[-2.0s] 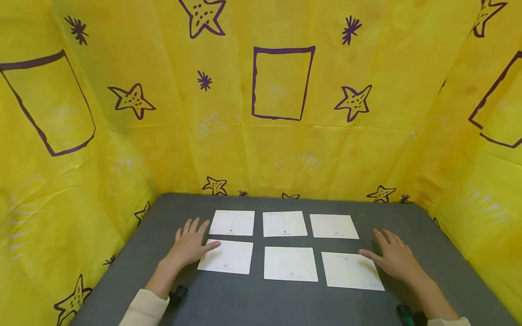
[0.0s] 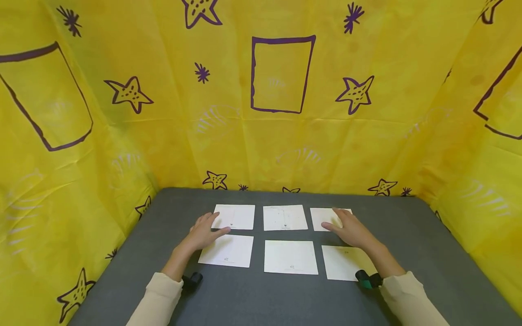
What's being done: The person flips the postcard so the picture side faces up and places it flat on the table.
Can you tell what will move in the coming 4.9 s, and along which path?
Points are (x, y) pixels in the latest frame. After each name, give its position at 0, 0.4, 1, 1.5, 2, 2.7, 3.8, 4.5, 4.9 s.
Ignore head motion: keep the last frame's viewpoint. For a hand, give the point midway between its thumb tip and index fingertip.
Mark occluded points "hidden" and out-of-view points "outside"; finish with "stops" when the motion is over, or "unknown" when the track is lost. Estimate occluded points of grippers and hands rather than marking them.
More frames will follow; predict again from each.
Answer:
left hand: (220, 222) (220, 222) (222, 217) (222, 214) (221, 213) (217, 213) (209, 217) (209, 216) (207, 213)
right hand: (326, 217) (315, 213) unknown

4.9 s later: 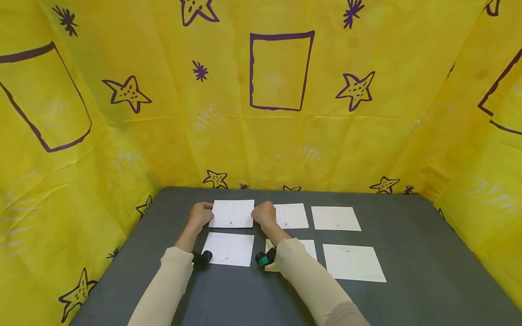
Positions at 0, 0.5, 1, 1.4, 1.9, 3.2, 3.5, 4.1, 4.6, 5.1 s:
blue and white postcard with large characters: (232, 214) (234, 211) (235, 208) stops
left hand: (207, 212) (208, 208) stops
right hand: (253, 219) (252, 213) (254, 209) (256, 208) (257, 207) (256, 203) (257, 201) (256, 204) stops

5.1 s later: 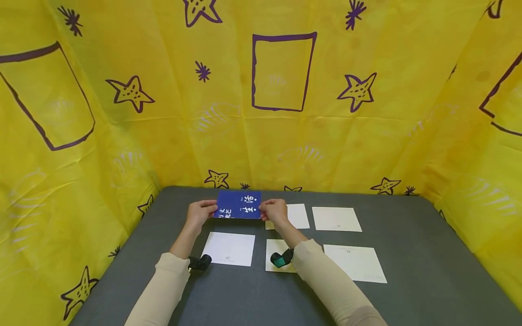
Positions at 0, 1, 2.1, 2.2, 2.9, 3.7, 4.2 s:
left hand: (212, 205) (212, 210) (210, 215) (209, 215) (216, 212) (245, 211) (254, 212)
right hand: (256, 207) (255, 213) (253, 217) (252, 218) (259, 212) (285, 207) (297, 208)

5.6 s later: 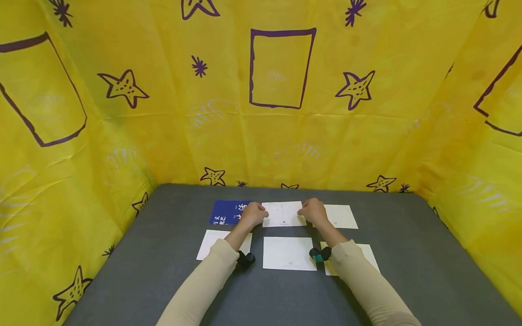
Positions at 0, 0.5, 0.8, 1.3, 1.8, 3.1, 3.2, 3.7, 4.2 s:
right hand: (299, 214) (302, 215) (303, 215) (303, 215) (303, 215) (303, 211) (303, 211) (303, 209) (305, 204)

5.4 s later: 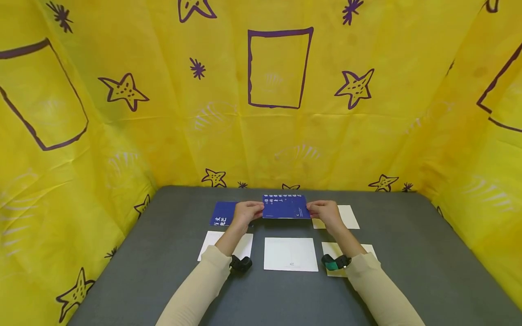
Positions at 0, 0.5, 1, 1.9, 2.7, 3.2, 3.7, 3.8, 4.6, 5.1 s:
blue and white postcard with small text: (285, 206) (286, 208) (286, 208) (286, 213) (284, 218) stops
left hand: (261, 207) (261, 207) (262, 208) (262, 213) (263, 216) (274, 211) (293, 214) (298, 215) (315, 218) (316, 219)
right hand: (305, 207) (307, 208) (306, 209) (306, 215) (307, 217) (318, 210) (334, 210) (337, 210) (350, 212) (350, 214)

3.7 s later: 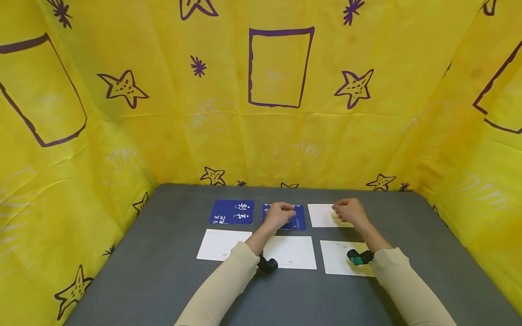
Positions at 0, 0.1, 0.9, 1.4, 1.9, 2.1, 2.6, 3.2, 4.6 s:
left hand: (293, 212) (297, 213) (313, 216) stops
right hand: (332, 209) (335, 209) (348, 211) (349, 213) (352, 216) (352, 217) (351, 218) (355, 221) (357, 217)

